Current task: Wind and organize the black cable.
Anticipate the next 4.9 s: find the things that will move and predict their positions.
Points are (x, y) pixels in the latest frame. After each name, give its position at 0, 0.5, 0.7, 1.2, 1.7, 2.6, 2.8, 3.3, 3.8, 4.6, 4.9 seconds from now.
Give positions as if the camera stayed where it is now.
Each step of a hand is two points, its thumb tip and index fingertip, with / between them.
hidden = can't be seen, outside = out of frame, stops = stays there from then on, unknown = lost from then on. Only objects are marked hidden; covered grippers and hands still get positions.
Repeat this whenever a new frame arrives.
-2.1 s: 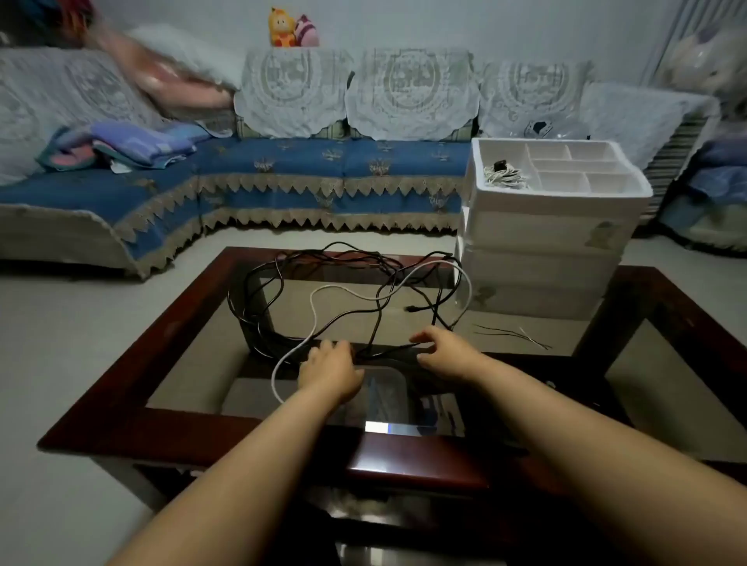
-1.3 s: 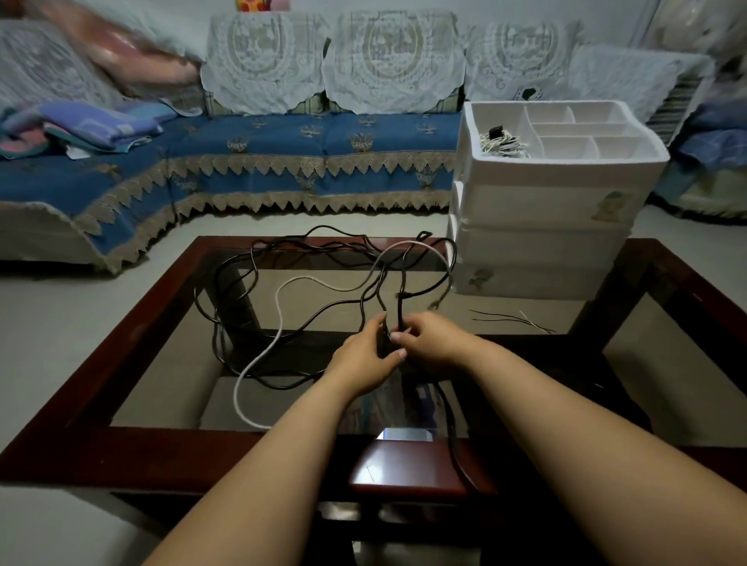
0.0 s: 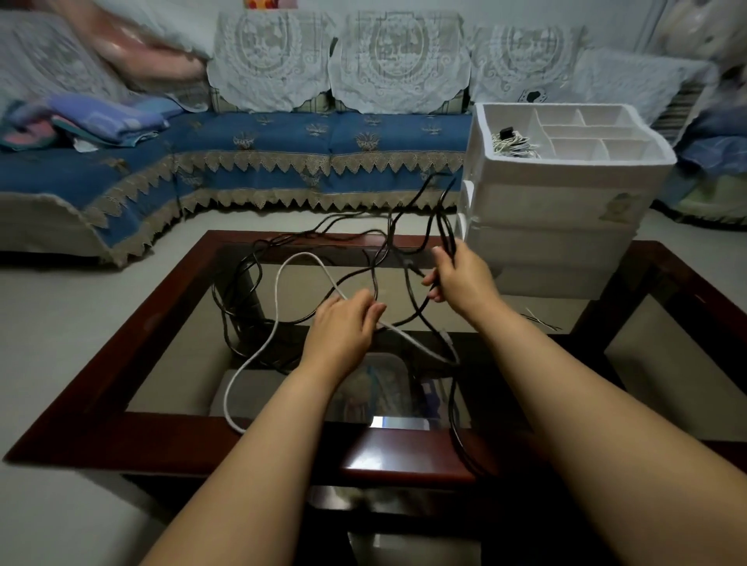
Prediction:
long black cable: (373, 263) (363, 236) (364, 237) (359, 248) (357, 221) (355, 267) (364, 269) (358, 292) (348, 312) (332, 304) (350, 277)
short light gray cable: (321, 266) (279, 282) (270, 292) (321, 359) (264, 275) (213, 373) (213, 373) (213, 373) (207, 429) (203, 415) (243, 323)
left hand: (379, 301)/(375, 312) (370, 327)/(356, 279) (354, 332)/(344, 325) (332, 371)/(311, 381) (313, 275)/(316, 268) (411, 284)/(416, 278) (398, 274)/(403, 298) (370, 296)/(365, 331) (372, 336)/(358, 358) (291, 346)/(286, 347) (256, 308)/(256, 321)
right hand: (435, 245)/(430, 247) (429, 225)/(419, 237) (425, 229)/(413, 237) (441, 202)/(423, 208) (464, 198)/(444, 200) (410, 224)/(413, 243) (429, 222)/(419, 236) (454, 234)/(443, 239) (379, 327)/(380, 342) (359, 351)/(377, 342) (405, 279)/(404, 301)

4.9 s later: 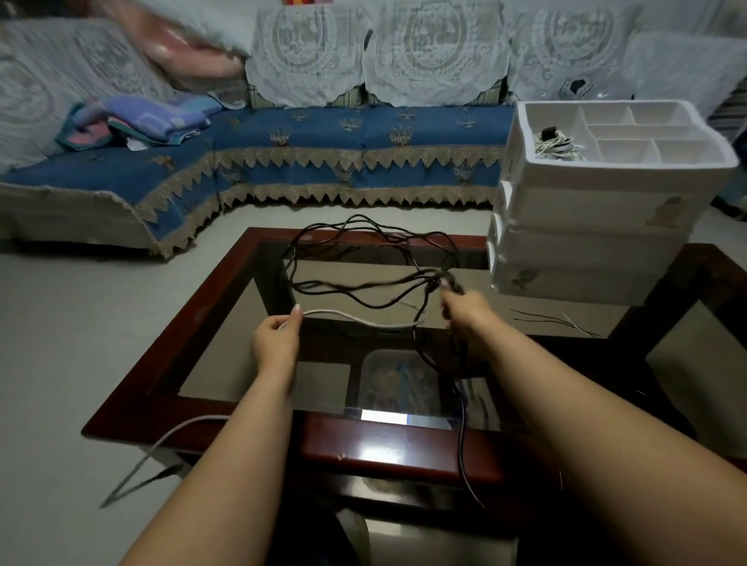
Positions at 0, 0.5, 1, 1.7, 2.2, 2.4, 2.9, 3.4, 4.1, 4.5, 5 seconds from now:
long black cable: (385, 280) (402, 291) (394, 294) (403, 303) (420, 313) (416, 337) (407, 358) (365, 397) (362, 431) (356, 431) (351, 514)
short light gray cable: (286, 322) (298, 259) (318, 254) (425, 323) (589, 277) (605, 334) (616, 371) stops
left hand: (296, 307)/(296, 319) (279, 224)/(258, 206) (278, 180)/(255, 186) (424, 367)/(405, 354) (394, 338)/(401, 349) (377, 358)/(389, 378) (353, 335)/(363, 333) (312, 304)/(304, 288) (278, 314)/(313, 304) (239, 354)/(260, 338) (401, 418)/(406, 451)
right hand: (440, 283)/(438, 304) (444, 326)/(493, 299) (321, 348)/(316, 347) (422, 316)/(415, 337) (582, 284)/(600, 293) (600, 338)/(620, 349) (444, 379)/(440, 364) (364, 434)/(365, 459) (428, 373)/(427, 397) (423, 452)/(422, 448) (380, 479)/(374, 505)

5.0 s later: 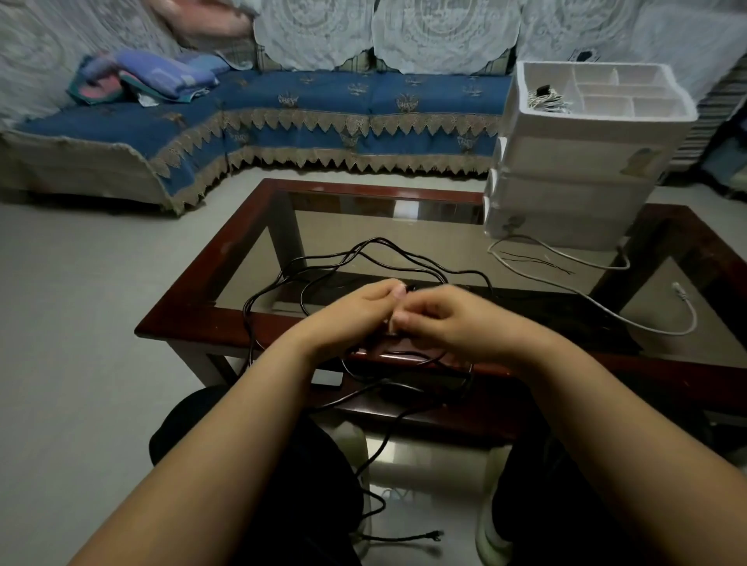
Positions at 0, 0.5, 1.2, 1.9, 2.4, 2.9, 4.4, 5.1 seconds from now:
long black cable: (373, 315) (380, 321) (384, 317) (357, 310) (374, 332) (393, 352) (411, 339) (415, 346)
left hand: (406, 287)/(408, 314) (366, 256)/(367, 301) (350, 262)/(405, 258) (290, 270)/(317, 253) (316, 263)/(352, 253) (404, 301)/(416, 331) (385, 283)/(380, 325) (382, 295)/(388, 328)
right hand: (390, 314)/(386, 331) (393, 274)/(388, 288) (416, 286)/(408, 305) (417, 332)/(421, 334) (403, 355)/(417, 356) (392, 337)/(388, 321) (449, 289)/(434, 329) (457, 298)/(442, 329)

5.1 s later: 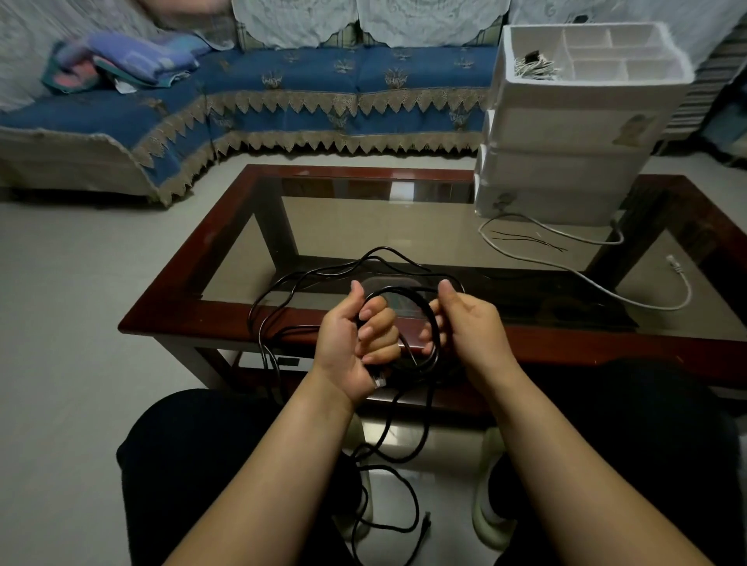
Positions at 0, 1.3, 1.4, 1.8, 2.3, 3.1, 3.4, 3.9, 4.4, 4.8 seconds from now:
long black cable: (397, 333) (355, 316) (362, 311) (390, 332) (415, 341) (406, 328) (396, 310) (399, 303) (395, 310) (402, 318)
left hand: (361, 282)/(365, 316) (319, 264)/(334, 285) (327, 257)/(348, 282) (394, 269)/(408, 299) (390, 262)/(416, 313) (384, 270)/(383, 306) (359, 266)/(359, 297) (351, 261)/(364, 303) (369, 263)/(363, 300) (369, 266)/(388, 307)
right hand: (439, 282)/(425, 315) (470, 322)/(467, 322) (455, 344)/(449, 341) (394, 341)/(387, 321) (390, 273)/(424, 295) (420, 276)/(400, 313) (427, 344)/(390, 304) (431, 301)/(424, 300) (425, 278)/(408, 295) (422, 271)/(427, 318)

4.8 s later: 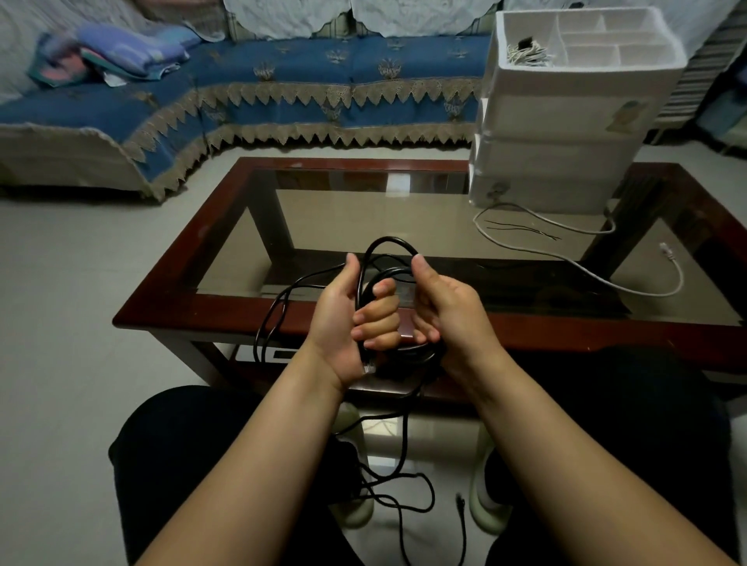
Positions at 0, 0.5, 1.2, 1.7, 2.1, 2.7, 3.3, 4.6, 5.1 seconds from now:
long black cable: (394, 306) (386, 312) (323, 286) (391, 317) (415, 342) (395, 317) (403, 318) (402, 324) (404, 330)
left hand: (361, 255)/(380, 295) (358, 268)/(356, 294) (281, 262)/(288, 268) (389, 261)/(410, 297) (402, 284)/(409, 330) (366, 249)/(366, 294) (381, 264)/(367, 304) (372, 253)/(375, 306) (381, 276)/(393, 315)
right hand: (414, 259)/(419, 305) (441, 267)/(443, 294) (433, 332)/(437, 338) (386, 329)/(389, 336) (394, 282)/(416, 305) (415, 276)/(387, 305) (422, 278)/(410, 312) (420, 278)/(422, 308) (401, 276)/(405, 307)

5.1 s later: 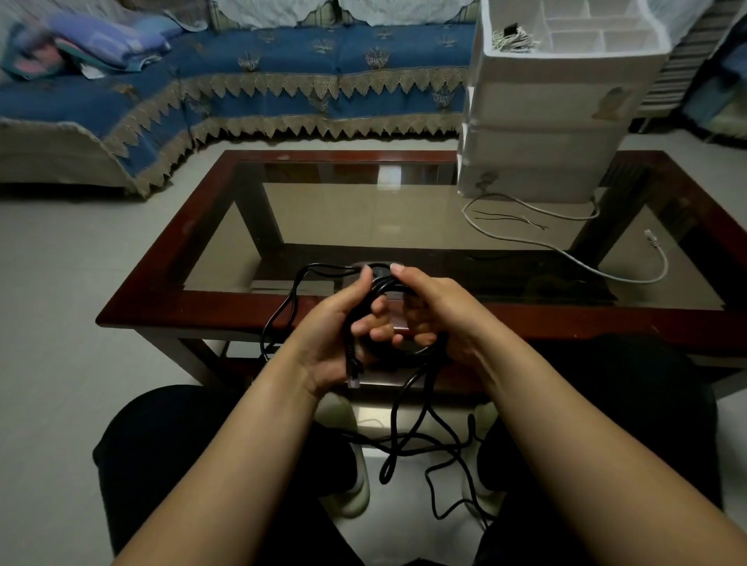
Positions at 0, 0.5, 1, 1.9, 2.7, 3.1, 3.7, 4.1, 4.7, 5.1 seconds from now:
long black cable: (391, 321) (394, 332) (395, 338) (387, 314) (321, 279) (321, 283) (316, 283) (305, 281) (291, 283) (282, 271)
left hand: (367, 267)/(380, 307) (372, 270)/(393, 322) (382, 290)/(399, 321) (355, 254)/(406, 275) (273, 243)/(306, 237) (268, 247)/(308, 240) (255, 253)/(294, 246) (248, 240)/(282, 234) (252, 244)/(270, 234) (257, 203)/(299, 223)
right hand: (388, 267)/(392, 298) (385, 273)/(385, 311) (405, 268)/(387, 308) (414, 252)/(384, 307) (411, 359)/(419, 358) (436, 358)/(435, 342) (446, 323)/(440, 290) (436, 325)/(408, 286) (432, 310)/(422, 321) (433, 380)/(411, 362)

